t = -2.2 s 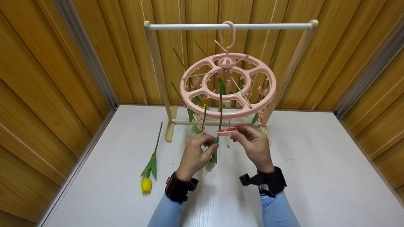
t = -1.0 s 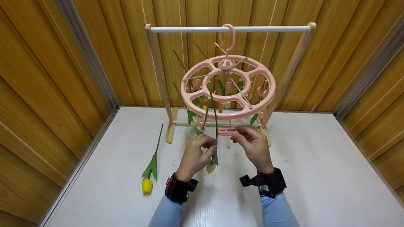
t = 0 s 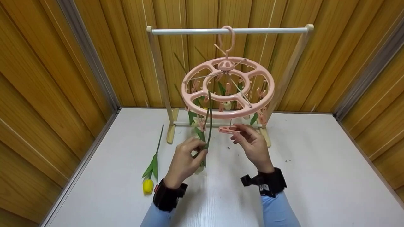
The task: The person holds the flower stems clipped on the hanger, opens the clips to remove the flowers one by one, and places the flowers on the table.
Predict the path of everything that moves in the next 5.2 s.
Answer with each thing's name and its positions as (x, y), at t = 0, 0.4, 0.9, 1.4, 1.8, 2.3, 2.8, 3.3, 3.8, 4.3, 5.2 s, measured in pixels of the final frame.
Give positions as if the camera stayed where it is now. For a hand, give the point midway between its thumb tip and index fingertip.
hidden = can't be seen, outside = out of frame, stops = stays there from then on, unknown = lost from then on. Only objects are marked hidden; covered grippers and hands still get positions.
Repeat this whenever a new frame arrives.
white tulip: (208, 143) (201, 142) (187, 141) (178, 143) (175, 144) (175, 147) (177, 151) (177, 155) (177, 157) (176, 161) (178, 161)
left hand: (210, 151) (204, 151) (190, 148) (182, 148) (180, 150) (179, 153) (179, 159) (179, 163) (176, 166) stops
right hand: (238, 131) (240, 133) (247, 135) (245, 140) (240, 141) (238, 142) (234, 143) stops

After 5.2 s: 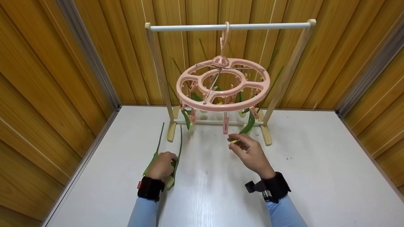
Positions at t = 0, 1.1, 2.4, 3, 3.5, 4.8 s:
pale yellow tulip: (252, 119) (252, 119) (253, 124) (251, 122) (246, 122) (233, 133)
left hand: (176, 166) (187, 156) (234, 146) (235, 143) (233, 139) (237, 142)
right hand: (232, 143) (240, 140) (259, 128) (256, 127) (251, 130) (238, 139)

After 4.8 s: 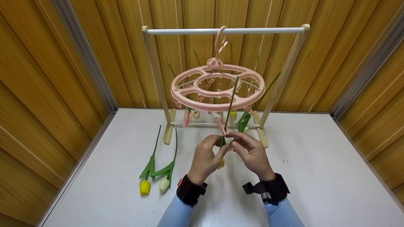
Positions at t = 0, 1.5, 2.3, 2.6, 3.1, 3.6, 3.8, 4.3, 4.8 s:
left hand: (233, 145) (225, 144) (224, 142) stops
right hand: (234, 141) (234, 125) (233, 124) (235, 124) (235, 126) stops

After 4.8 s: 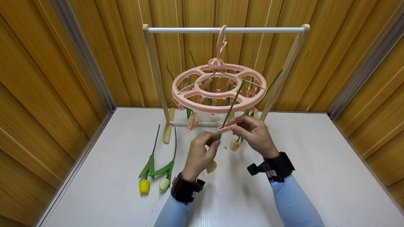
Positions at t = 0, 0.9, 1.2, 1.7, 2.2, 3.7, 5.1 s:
pale yellow tulip: (219, 135) (219, 135) (219, 134) (218, 134) (218, 135) (212, 140) (202, 147)
left hand: (223, 142) (223, 142) (222, 142) (222, 142) (222, 142) (215, 148) (204, 153)
right hand: (235, 128) (235, 127) (237, 127) (238, 126) (240, 125) (245, 122) (247, 137)

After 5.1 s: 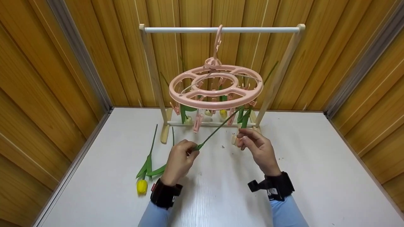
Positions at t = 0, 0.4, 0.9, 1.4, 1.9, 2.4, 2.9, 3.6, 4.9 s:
pale yellow tulip: (199, 146) (198, 147) (193, 146) (193, 146) (191, 149) (190, 153) (188, 156) (185, 160) (184, 163)
left hand: (202, 153) (199, 154) (196, 154) (196, 153) (195, 153) (192, 157) (189, 160) (185, 163) (183, 166)
right hand: (244, 136) (243, 140) (243, 141) (236, 143) (231, 146) stops

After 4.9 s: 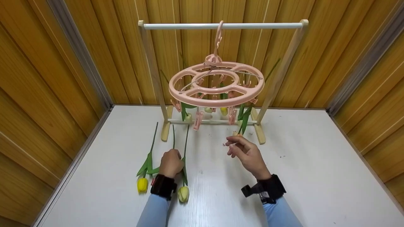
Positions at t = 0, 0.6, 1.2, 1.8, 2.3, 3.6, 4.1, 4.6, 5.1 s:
peach pink tulip: (249, 110) (249, 110) (249, 110) (249, 110) (249, 110) (248, 114) (247, 118) (243, 122) (239, 128)
left hand: (183, 164) (187, 161) (198, 155) (213, 148) (218, 146) (216, 145) (217, 146) (219, 146) (225, 147)
right hand: (232, 145) (233, 144) (241, 139) (250, 130) (257, 120) (254, 111) (251, 117) (246, 123) (242, 129)

